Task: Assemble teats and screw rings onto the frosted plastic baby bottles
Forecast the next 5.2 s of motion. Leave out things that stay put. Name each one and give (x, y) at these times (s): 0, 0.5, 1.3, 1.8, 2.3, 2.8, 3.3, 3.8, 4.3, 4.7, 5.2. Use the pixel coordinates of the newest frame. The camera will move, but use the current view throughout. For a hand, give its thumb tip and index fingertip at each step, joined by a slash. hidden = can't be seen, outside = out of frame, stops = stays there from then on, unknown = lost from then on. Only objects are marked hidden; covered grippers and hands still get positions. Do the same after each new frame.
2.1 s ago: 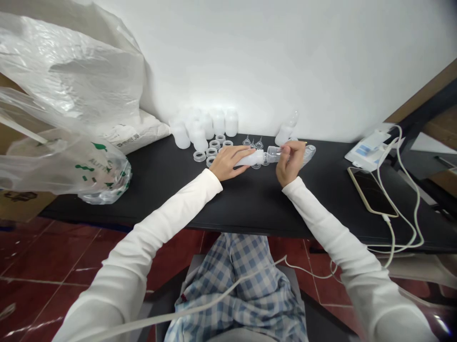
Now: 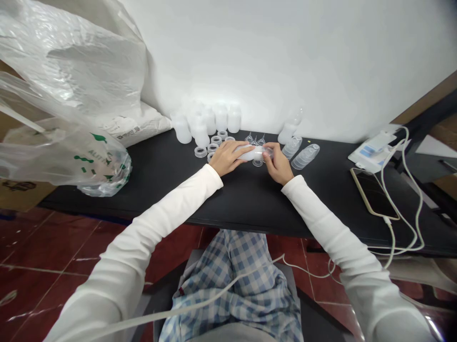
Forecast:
clear bottle cap: (267, 154) (266, 158) (266, 153) (269, 153) (269, 157) (268, 151) (269, 156) (264, 163) (269, 161) (268, 155) (268, 145)
left hand: (247, 160)/(253, 148) (244, 157)/(257, 153) (244, 155)/(252, 146) (245, 156)/(253, 145) (246, 160)/(259, 151) (247, 161)/(252, 147) (248, 163)/(256, 150) (242, 159)/(254, 159) (253, 171)/(259, 155) (249, 167)/(250, 156) (252, 164)/(252, 147)
right hand: (263, 153)/(263, 147) (272, 147)/(267, 158) (256, 160)/(262, 147) (261, 156)/(268, 150) (278, 145)/(271, 162) (264, 151)/(267, 149) (275, 143)/(266, 155) (265, 144)/(262, 166) (266, 150)/(264, 155) (257, 141)/(261, 155) (263, 136)/(269, 145)

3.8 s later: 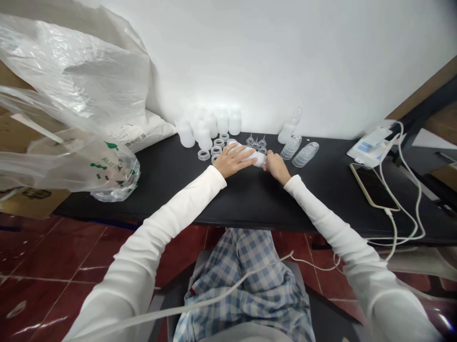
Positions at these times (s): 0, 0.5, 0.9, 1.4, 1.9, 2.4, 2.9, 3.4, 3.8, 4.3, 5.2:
frosted baby bottle with teat: (250, 156) (256, 161) (252, 159) (254, 154) (368, 42) (303, 129) (301, 133) stops
clear bottle cap: (266, 162) (271, 160) (270, 154) (270, 145) outside (313, 115) stops
translucent screw ring: (215, 160) (215, 160) (215, 160) (215, 160) hidden hidden hidden hidden hidden (244, 153) (252, 153)
clear silicone teat: hidden hidden hidden hidden (242, 161) (242, 161) (242, 161) (247, 161) (255, 153) (253, 158) (255, 155)
left hand: (245, 159)/(257, 159) (256, 170)/(261, 155) (252, 167)/(253, 156) (256, 164)/(255, 148) (236, 144)/(239, 142) (234, 147)/(239, 145) (234, 150)/(238, 150) (232, 157)/(241, 153) (233, 163)/(235, 156) (240, 147)/(239, 146) (251, 150)/(254, 148)
right hand: (266, 144)/(265, 165) (268, 150)/(266, 154) (259, 142)/(263, 155) (265, 136)/(271, 145) outside (316, 105)/(314, 113) (319, 88)/(336, 82) (245, 161)/(244, 158) (256, 154)/(253, 152) (255, 157)/(255, 154) (256, 156)/(263, 160)

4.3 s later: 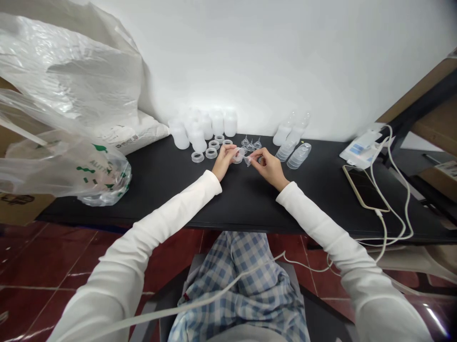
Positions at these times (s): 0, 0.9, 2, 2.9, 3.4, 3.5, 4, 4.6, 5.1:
left hand: (235, 149)/(234, 148) (245, 153)/(249, 150) (247, 157)/(243, 155) (242, 163)/(242, 159) (245, 157)/(241, 154) (248, 157)/(243, 153) (246, 156)/(245, 155) (247, 156)/(244, 156) (249, 159)/(250, 154)

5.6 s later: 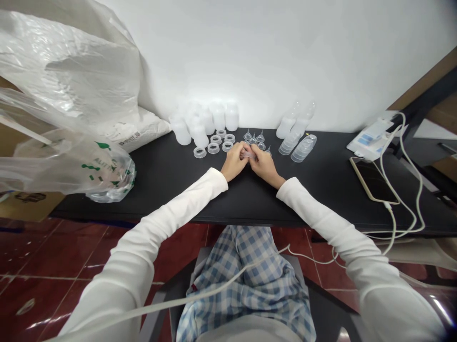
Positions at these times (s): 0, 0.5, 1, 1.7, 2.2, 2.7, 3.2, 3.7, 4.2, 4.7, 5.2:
left hand: (245, 157)/(249, 154) (251, 156)/(250, 151) (250, 153)/(242, 151) (252, 149)/(243, 150) (252, 152)/(244, 155) (249, 151)/(242, 155) (251, 148)/(245, 160) (247, 151)/(240, 159) (249, 150)/(242, 158) (247, 153)/(239, 158) (249, 155)/(243, 158)
right hand: (249, 156)/(249, 156) (253, 153)/(258, 154) (248, 150)/(253, 152) (246, 148)/(253, 152) (247, 152)/(254, 152) (245, 151)/(253, 154) (250, 147)/(255, 155) (247, 148)/(253, 156) stops

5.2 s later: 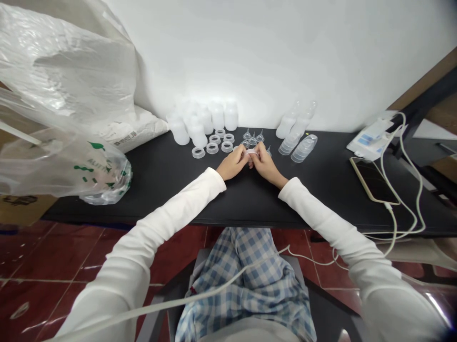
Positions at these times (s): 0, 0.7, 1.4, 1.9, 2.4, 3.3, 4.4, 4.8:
translucent screw ring: (251, 152) (249, 150) (249, 150) (249, 152) (251, 148) (254, 142) (253, 151) (254, 153)
clear silicone teat: (251, 154) (249, 152) (249, 152) (249, 153) (252, 148) (256, 143) (259, 150) (259, 152)
frosted baby bottle: (199, 135) (199, 135) (199, 135) (199, 135) (198, 130) (223, 133) (239, 154) (241, 156)
left hand: (249, 155)/(243, 158) (250, 152)/(240, 157) (248, 150)/(245, 156) (250, 148)/(244, 156) (214, 136)/(197, 118) (221, 142)/(218, 127) (241, 162)/(244, 145) (242, 162)/(247, 145)
right hand: (246, 151)/(254, 155) (247, 152)/(254, 153) (247, 153)/(254, 153) (254, 146)/(254, 154) (256, 145)/(260, 146) (259, 147)/(256, 137) (253, 158)/(252, 150) (257, 153)/(257, 148)

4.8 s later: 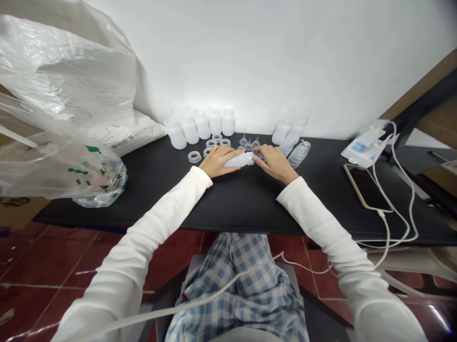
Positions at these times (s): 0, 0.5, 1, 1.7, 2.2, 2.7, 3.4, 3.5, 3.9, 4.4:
right hand: (252, 158)/(252, 154) (251, 162)/(249, 150) (248, 162)/(248, 147) (248, 162)/(247, 150) (246, 162)/(247, 150) (247, 163)/(246, 150) (247, 164)/(250, 156) (248, 163)/(251, 159) (248, 159)/(254, 163) (250, 156)/(257, 163)

